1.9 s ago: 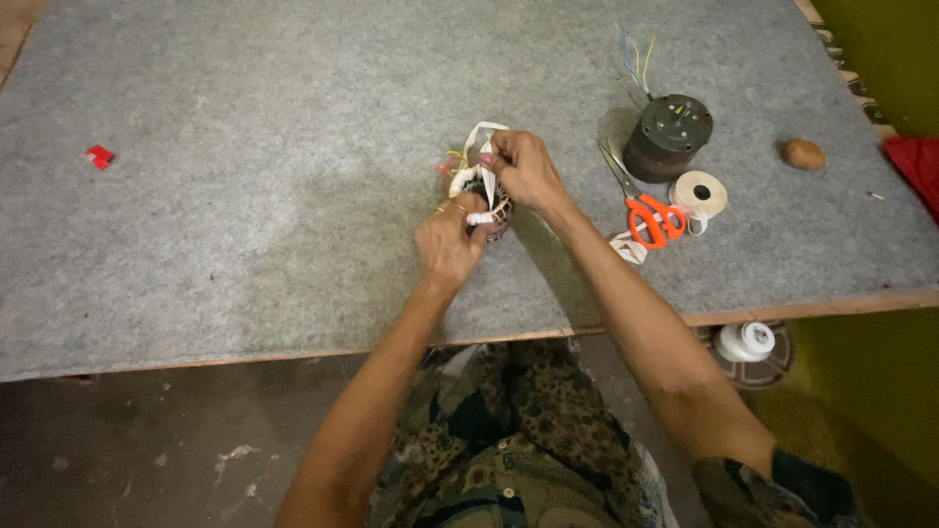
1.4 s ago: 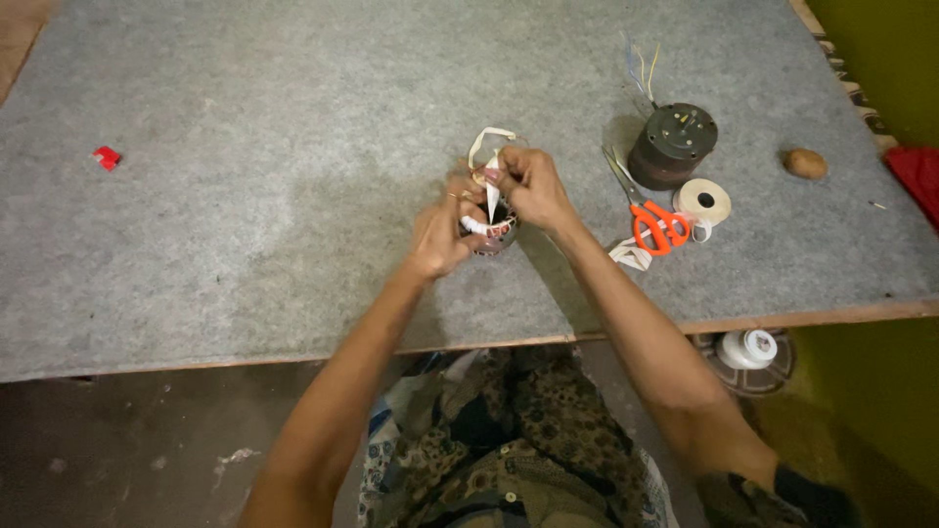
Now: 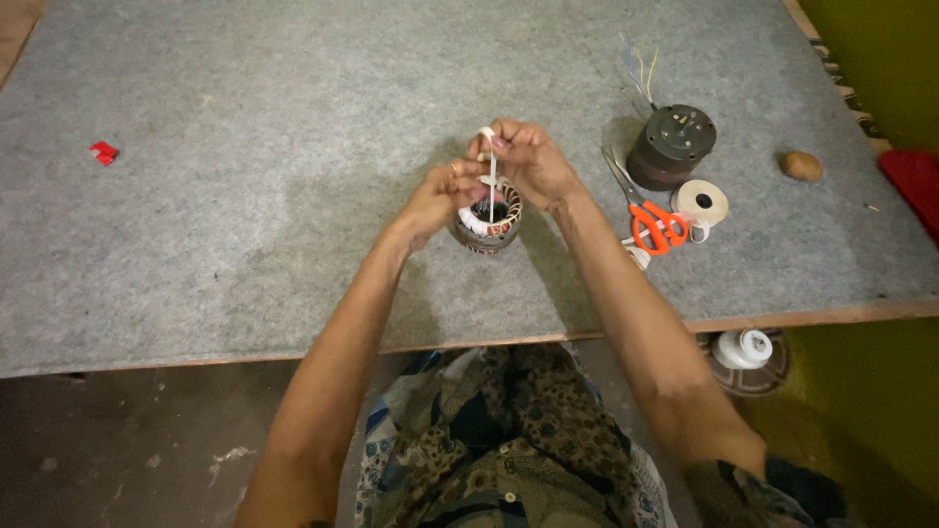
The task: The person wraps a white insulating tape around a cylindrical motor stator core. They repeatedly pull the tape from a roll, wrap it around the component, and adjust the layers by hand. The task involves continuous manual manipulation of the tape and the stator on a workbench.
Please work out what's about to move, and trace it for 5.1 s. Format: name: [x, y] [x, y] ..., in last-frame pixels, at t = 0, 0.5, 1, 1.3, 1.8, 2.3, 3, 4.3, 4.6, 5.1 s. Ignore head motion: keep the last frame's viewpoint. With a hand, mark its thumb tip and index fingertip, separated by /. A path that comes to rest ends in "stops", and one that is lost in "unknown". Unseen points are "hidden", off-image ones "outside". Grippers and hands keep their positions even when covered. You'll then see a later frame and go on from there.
long white insulating tape strip: [489, 147] [469, 111] [470, 98] [475, 169] [488, 171] [493, 160] stops
left hand: [481, 192]/[491, 177] [485, 207]/[491, 195] [492, 192]/[485, 195] [480, 181]/[476, 179] [500, 177]/[491, 173] [517, 252]/[485, 152] [512, 229]/[475, 169] [482, 221]/[484, 212] [493, 219]/[486, 210] [492, 214]/[484, 212]
right hand: [492, 140]/[485, 149] [466, 97]/[464, 107] [481, 109]/[488, 107] [502, 182]/[499, 169] [474, 204]/[489, 198] [487, 185]/[486, 183] [494, 168]/[500, 183] [488, 179]/[483, 181] [488, 172]/[491, 182] [492, 172]/[491, 182]

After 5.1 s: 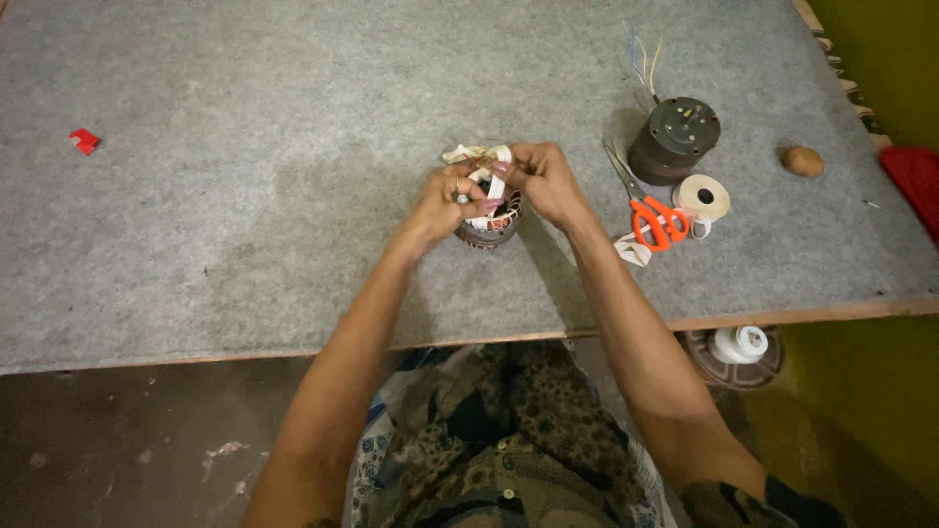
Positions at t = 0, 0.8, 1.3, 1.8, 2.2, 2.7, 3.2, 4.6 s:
long white insulating tape strip: [499, 157] [502, 159] [489, 160] [492, 173] [480, 186] [488, 191] [597, 156] [559, 260]
left hand: [494, 210]/[486, 207] [494, 202]/[483, 205] [494, 204]/[489, 206] [489, 222]/[494, 212] [478, 224]/[485, 218] [483, 228]/[485, 227] [480, 232]/[490, 225] [488, 242]/[492, 226]
right hand: [495, 166]/[494, 177] [501, 211]/[502, 181] [498, 213]/[490, 174] [507, 222]/[496, 181] [496, 219]/[498, 207] [499, 212]/[497, 198] [646, 147]/[629, 134] [491, 263]/[519, 242]

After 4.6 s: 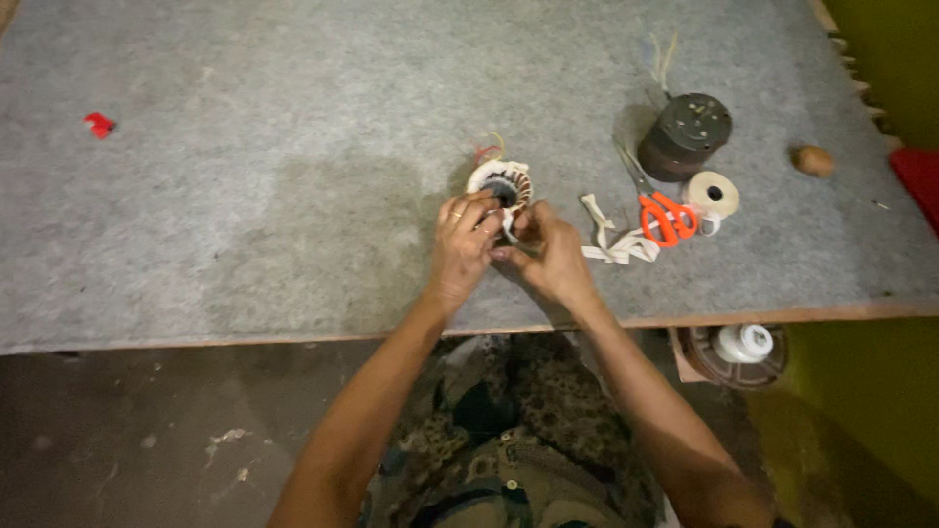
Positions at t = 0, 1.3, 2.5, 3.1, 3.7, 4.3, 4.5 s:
motor stator with copper windings: [499, 197] [494, 195] [489, 167] [488, 166] [485, 167] stops
long white insulating tape strip: [565, 251] [526, 275] [524, 244] [513, 253] [532, 233] [516, 309] [509, 307]
left hand: [494, 231]/[499, 215] [501, 230]/[502, 229] [490, 205]/[490, 204] [488, 202]/[488, 199] [487, 197]/[486, 201] stops
right hand: [498, 253]/[525, 231] [510, 236]/[518, 237] [513, 185]/[531, 186] [500, 244]/[495, 227] [544, 250]/[548, 234] [509, 244]/[510, 235] [487, 267]/[480, 259]

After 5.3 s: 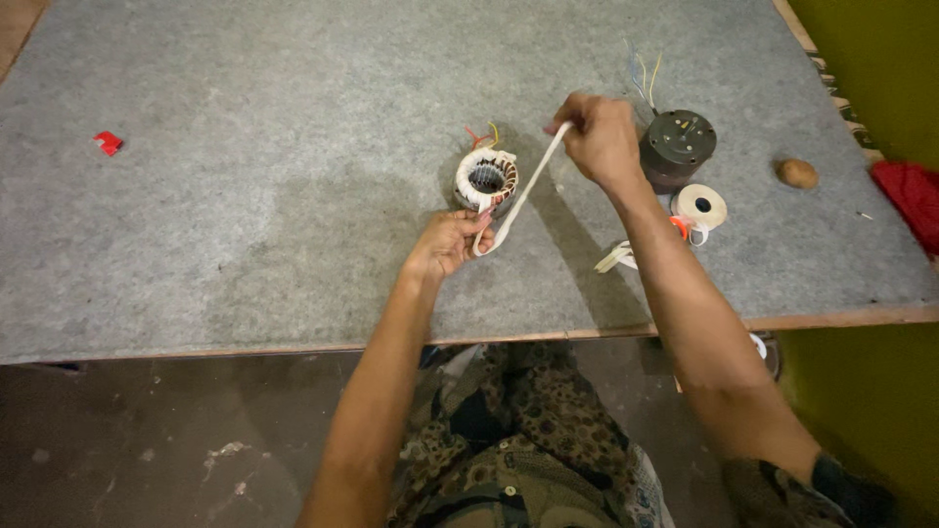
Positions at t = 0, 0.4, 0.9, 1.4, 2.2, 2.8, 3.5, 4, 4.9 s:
long white insulating tape strip: [521, 198] [524, 266] [529, 297] [518, 298] [523, 302] [524, 303] [523, 301] [519, 299] [516, 304]
right hand: [555, 129]/[564, 125] [542, 259]/[536, 251] [551, 219]/[559, 211] [532, 196]/[536, 194] [528, 236]/[524, 232] [522, 234]/[517, 228] [528, 233]/[524, 225] [501, 215]/[509, 213] [503, 222]/[506, 216]

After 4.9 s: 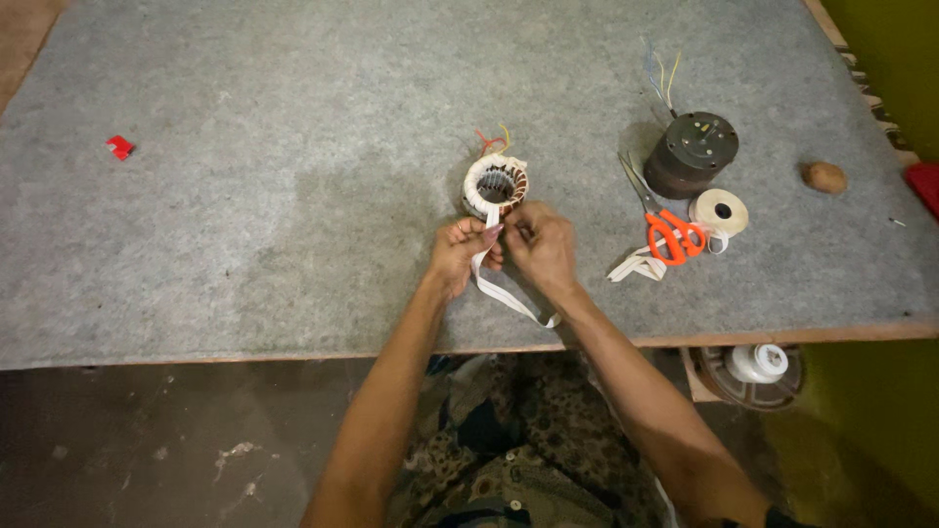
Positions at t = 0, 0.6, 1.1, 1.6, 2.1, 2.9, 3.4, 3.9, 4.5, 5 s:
long white insulating tape strip: [524, 311] [544, 321] stops
right hand: [510, 227]/[514, 221] [490, 278]/[477, 256] [370, 329]/[348, 302] [489, 152]/[494, 149] [507, 193]/[505, 191] stops

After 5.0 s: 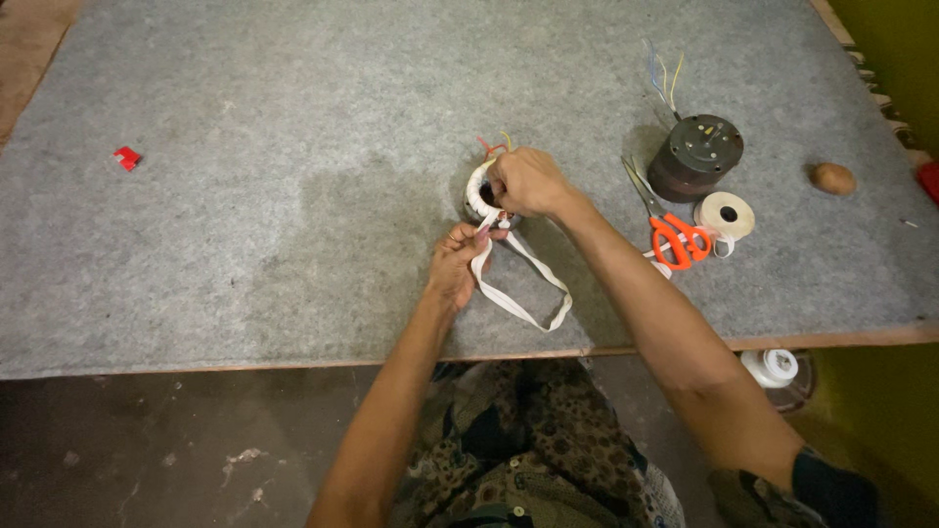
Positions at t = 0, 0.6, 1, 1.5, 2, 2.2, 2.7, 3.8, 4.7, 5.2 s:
right hand: [507, 200]/[507, 195] [506, 199]/[505, 194] [507, 197]/[506, 192] [504, 200]/[501, 194] [503, 202]/[496, 199] [500, 201]/[497, 196] [502, 197]/[501, 197] [503, 202]/[502, 198] [506, 221]/[503, 229] [500, 225]/[502, 232]

